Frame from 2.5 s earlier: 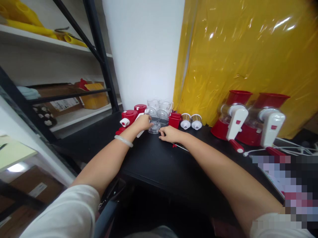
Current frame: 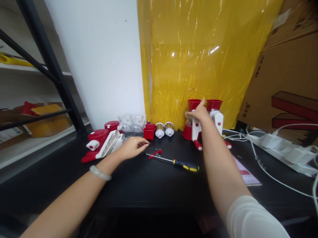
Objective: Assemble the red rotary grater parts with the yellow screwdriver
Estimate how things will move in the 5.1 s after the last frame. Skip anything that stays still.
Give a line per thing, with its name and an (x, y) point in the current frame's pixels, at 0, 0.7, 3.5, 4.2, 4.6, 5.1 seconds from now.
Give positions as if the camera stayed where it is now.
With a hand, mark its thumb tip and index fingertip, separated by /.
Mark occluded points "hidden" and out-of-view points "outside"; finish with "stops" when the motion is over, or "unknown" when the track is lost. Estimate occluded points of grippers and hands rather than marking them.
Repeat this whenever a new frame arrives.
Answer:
red food pusher: (193, 104) (193, 104) hidden (150, 119) stops
right hand: (186, 113)/(201, 100) (189, 104)/(196, 100) unknown

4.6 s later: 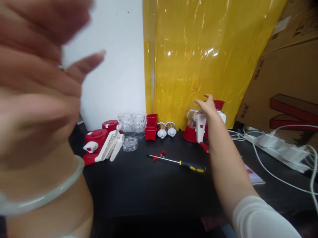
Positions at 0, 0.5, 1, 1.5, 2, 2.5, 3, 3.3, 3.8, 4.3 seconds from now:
white crank handle with red grip: (201, 130) (201, 130) (183, 131) (174, 130) (176, 124) (176, 121) (176, 119) (175, 116) (153, 128) (142, 145)
red grater base: (190, 135) (190, 135) (190, 137) (185, 140) (183, 143) (183, 143) (184, 143) (185, 141) (195, 131) (185, 145)
clear grater housing: (192, 117) (196, 116) (197, 117) (192, 120) (191, 122) (190, 117) (192, 116) (194, 111) (209, 97) (190, 118)
metal grater drum: hidden hidden (193, 118) (189, 121) (189, 123) (188, 123) (189, 120) (188, 116) (201, 104) (188, 123)
right hand: (194, 101)/(204, 95) (193, 106)/(200, 98) (185, 105)/(196, 99) (181, 105)/(194, 100) (179, 104)/(190, 105) (201, 112)/(195, 121) (194, 120)/(192, 120) (196, 114)/(194, 116) (210, 102)/(208, 104) (195, 122)/(195, 123)

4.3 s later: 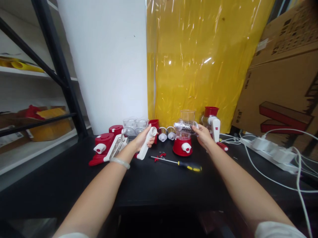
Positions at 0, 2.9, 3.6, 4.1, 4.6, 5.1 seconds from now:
white crank handle with red grip: (146, 145) (139, 161) (139, 163) (145, 150) stops
left hand: (153, 123)/(154, 136) (153, 146)/(147, 141) (152, 150)/(150, 147) (160, 140)/(157, 137) (179, 150)/(174, 140) (181, 150)/(174, 139)
right hand: (192, 126)/(192, 127) (180, 127)/(183, 126) unknown

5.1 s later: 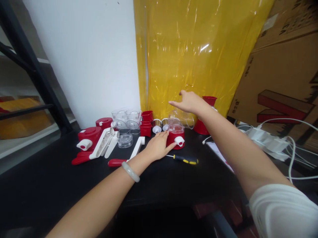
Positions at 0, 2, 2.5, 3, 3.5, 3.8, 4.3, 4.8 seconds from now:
red grater base: (176, 140) (176, 138) (177, 137) (171, 132) (133, 114) (114, 107) (87, 112) (103, 117)
clear grater housing: (182, 116) (189, 122) stops
left hand: (176, 143)/(169, 131) (175, 149)/(170, 127) (180, 148)/(177, 119) (172, 144)/(166, 112) (126, 123)/(117, 97) (122, 114)/(111, 101) (98, 110)/(76, 104) (111, 114)/(93, 111)
right hand: (169, 103)/(179, 96) (192, 118)/(184, 110) (191, 119)/(184, 111) (183, 117)/(180, 108) (131, 121)/(136, 104) (113, 124)/(121, 94) (153, 135)/(150, 125) (173, 139)/(172, 138)

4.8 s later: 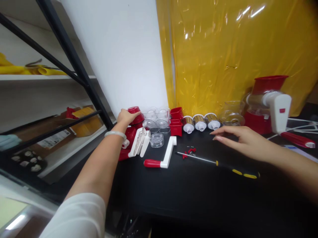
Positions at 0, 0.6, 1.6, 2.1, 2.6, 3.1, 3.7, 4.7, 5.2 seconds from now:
white crank handle with red grip: (168, 153) (168, 153) (171, 140) (169, 139) (169, 140) (169, 142) (170, 145) (171, 148) (173, 147)
yellow and black screwdriver: (217, 163) (217, 163) (231, 123) (231, 128) (229, 126) (222, 128) (223, 125) (224, 127) (221, 129)
left hand: (141, 113)/(127, 111) (140, 105)/(127, 99) (172, 135)/(169, 136) (171, 135)/(165, 137) (171, 136)/(167, 138) (171, 135)/(168, 137) (172, 139)/(169, 140) (174, 139)/(171, 141) (175, 139)/(169, 131)
right hand: (215, 139)/(211, 137) (226, 167)/(228, 155) (240, 114)/(246, 123) (239, 118)/(247, 127) (237, 119)/(243, 121) (238, 116)/(238, 129) (244, 112)/(241, 118) (238, 118)/(242, 120) (246, 112)/(238, 124)

